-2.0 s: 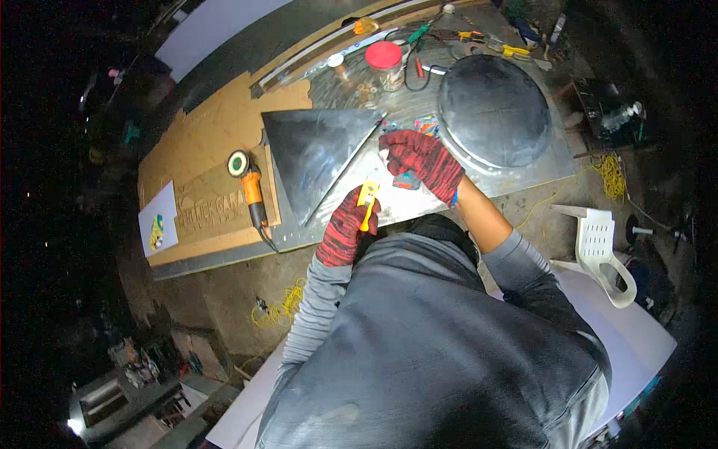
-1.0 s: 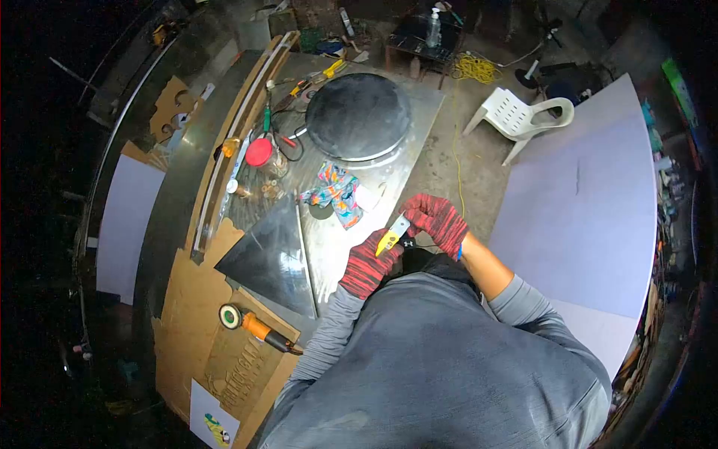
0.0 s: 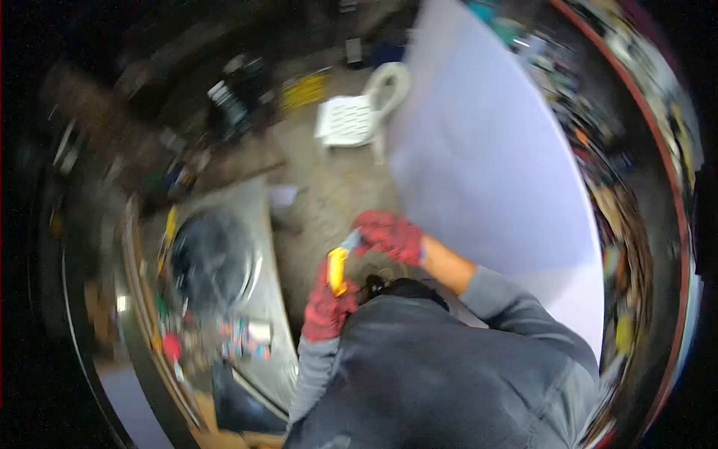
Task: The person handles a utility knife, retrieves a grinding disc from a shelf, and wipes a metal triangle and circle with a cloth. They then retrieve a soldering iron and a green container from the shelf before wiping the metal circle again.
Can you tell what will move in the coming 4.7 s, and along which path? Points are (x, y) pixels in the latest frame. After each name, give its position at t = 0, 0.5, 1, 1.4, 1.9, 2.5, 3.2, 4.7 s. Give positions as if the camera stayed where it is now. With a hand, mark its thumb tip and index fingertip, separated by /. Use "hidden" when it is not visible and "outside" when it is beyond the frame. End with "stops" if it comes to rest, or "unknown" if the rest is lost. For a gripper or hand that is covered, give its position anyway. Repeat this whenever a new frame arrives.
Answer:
small yellow cutter: (338, 271) (368, 198) (391, 148) (426, 119) (541, 88) hidden hidden hidden
silver knife blade: (351, 240) (385, 185) hidden hidden hidden (513, 165) hidden hidden
left hand: (331, 279)/(334, 257) (378, 217)/(372, 194) (391, 149)/(400, 149) (427, 124)/(428, 127) (537, 93)/(545, 85) (581, 101)/(584, 99) (584, 198)/(592, 202) (540, 172)/(547, 195)
right hand: (363, 230)/(354, 231) (399, 187)/(393, 187) (377, 175)/(376, 165) (434, 162)/(435, 156) (505, 178)/(505, 173) (507, 167)/(510, 168) (533, 192)/(535, 193) (534, 177)/(524, 173)

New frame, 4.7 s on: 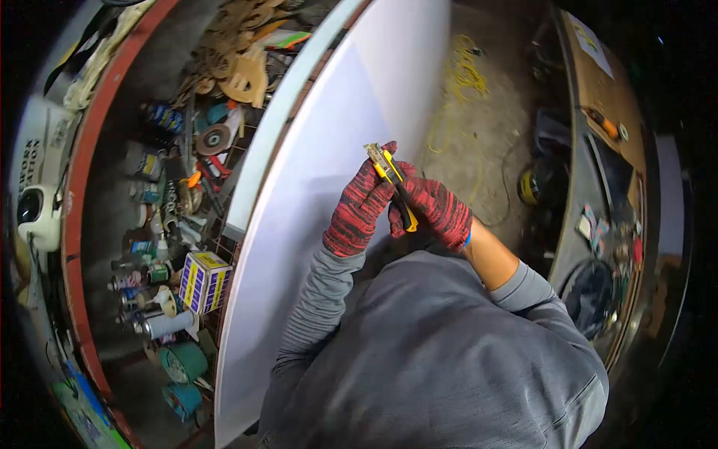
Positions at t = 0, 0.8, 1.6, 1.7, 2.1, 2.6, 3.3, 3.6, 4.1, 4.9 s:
black and yellow utility knife: (393, 186) (507, 241) (584, 223) (588, 223) (579, 211) (563, 207) (544, 179) (543, 182) (531, 185) (553, 207)
left hand: (393, 183)/(397, 152) (512, 243)/(513, 219) (591, 211)/(583, 199) (597, 216)/(593, 207) (589, 207)/(588, 196) (563, 203)/(569, 189) (552, 163)/(556, 161) (553, 172)/(557, 162) (524, 159)/(527, 155) (555, 168)/(551, 175)
right hand: (407, 186)/(390, 202) (512, 224)/(494, 241) (588, 229)/(573, 229) (587, 228)/(573, 228) (578, 210)/(560, 225) (574, 192)/(555, 198) (546, 192)/(537, 180) (544, 189)/(530, 181) (537, 188)/(522, 194) (558, 212)/(542, 210)

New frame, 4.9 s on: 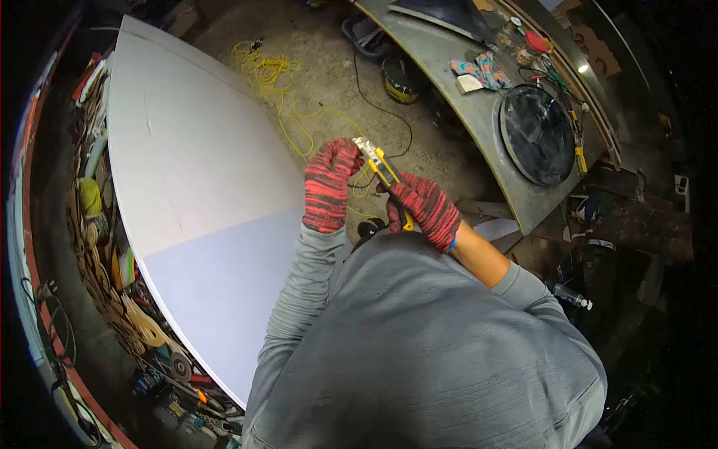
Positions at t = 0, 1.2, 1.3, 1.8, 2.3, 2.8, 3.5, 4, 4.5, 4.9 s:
black and yellow utility knife: (387, 182) (428, 83) (422, 72) (417, 47) (424, 40) (422, 34) stops
left hand: (348, 147)/(355, 150) (424, 72)/(426, 76) (420, 64)/(421, 67) (414, 50)/(416, 39) (422, 38)/(421, 37) (396, 51)/(395, 43) (439, 40)/(442, 27) (465, 36)/(470, 20) (463, 29)/(476, 24) (439, 3)/outside
right hand: (395, 184)/(382, 192) (481, 106)/(476, 103) (479, 92)/(475, 89) (445, 42)/(447, 47) (458, 40)/(460, 44) (434, 30)/(437, 34) (493, 65)/(493, 68) (494, 68)/(495, 68) (474, 43)/(477, 45) (488, 54)/(497, 54)

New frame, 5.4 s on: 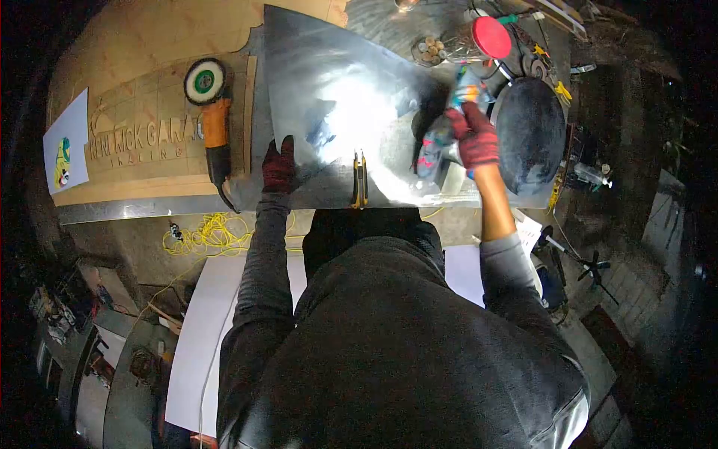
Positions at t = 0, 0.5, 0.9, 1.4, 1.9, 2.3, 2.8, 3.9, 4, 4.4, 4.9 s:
colorful patterned cloth: (451, 121) (404, 106) (379, 121) (392, 101) (388, 114) (350, 136) (350, 136) (397, 111) (393, 121) (402, 120) (395, 124)
left hand: (297, 155)/(276, 138) (299, 150)/(281, 134) (307, 168)/(284, 134) (296, 147)/(286, 138) (297, 162)/(281, 135) (300, 164)/(281, 136) (296, 160)/(276, 137) (301, 152)/(281, 133) (296, 154)/(280, 136) (306, 158)/(277, 136) (314, 153)/(284, 138)
right hand: (453, 114)/(457, 103) (356, 124)/(362, 117) (331, 137)/(338, 133) (352, 108)/(359, 103) (363, 77)/(367, 74) (334, 114)/(335, 110) (313, 126)/(320, 121) (385, 91)/(386, 88) (379, 99)/(379, 97) (394, 95)/(398, 96) (392, 107)/(390, 106)

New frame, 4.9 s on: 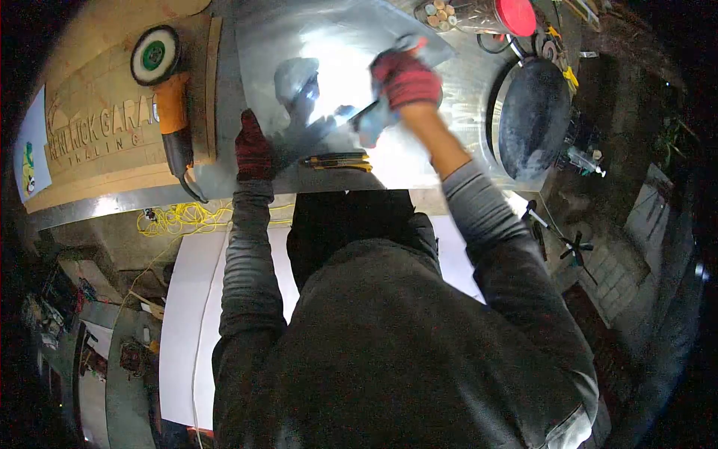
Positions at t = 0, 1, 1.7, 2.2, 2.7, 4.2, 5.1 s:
colorful patterned cloth: (387, 95) (326, 103) (286, 60) (273, 74) (278, 77) (263, 33) (273, 75)
left hand: (291, 132)/(254, 113) (279, 131)/(255, 118) (245, 130)/(247, 124) (250, 125)/(241, 126) (244, 130)/(240, 115) (253, 138)/(253, 134) (250, 125)/(242, 122)
right hand: (387, 77)/(385, 76) (313, 79)/(316, 74) (243, 31)/(248, 30) (221, 40)/(231, 35) (231, 45)/(241, 40) outside (236, 45)/(240, 45)

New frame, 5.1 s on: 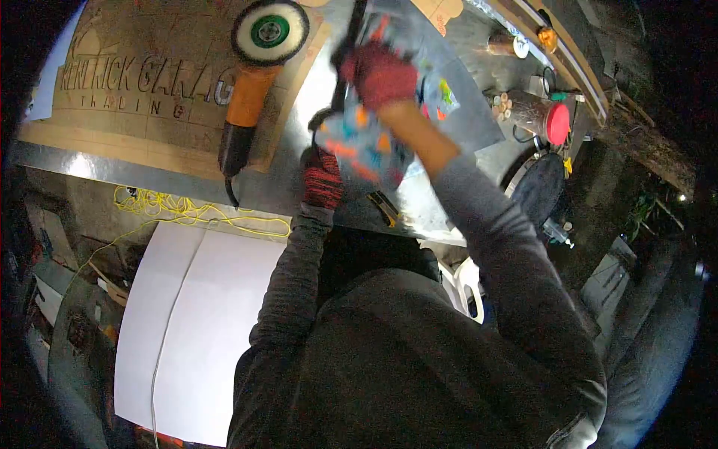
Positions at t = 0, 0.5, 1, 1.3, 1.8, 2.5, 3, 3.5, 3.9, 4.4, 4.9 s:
colorful patterned cloth: (376, 118) (385, 102) (403, 127) (396, 114) (405, 122) (406, 116) (440, 140) (415, 90) (454, 131) (390, 46) (376, 44)
left hand: (321, 150)/(321, 146) (317, 156)/(310, 161) (329, 163)/(322, 143) (329, 164)/(323, 136) (329, 152)/(323, 133) (322, 163)/(320, 148) (329, 166)/(323, 151) (341, 153)/(338, 137) (335, 131)/(336, 115) (347, 132)/(351, 134) (330, 135)/(320, 134)
right hand: (352, 71)/(353, 71) (360, 44)/(359, 44) (413, 110)/(425, 94) (395, 99)/(399, 82) (377, 95)/(362, 73) (394, 78)/(406, 72) (465, 96)/(466, 107) (405, 26)/(414, 27) (469, 92)/(474, 96) outside outside

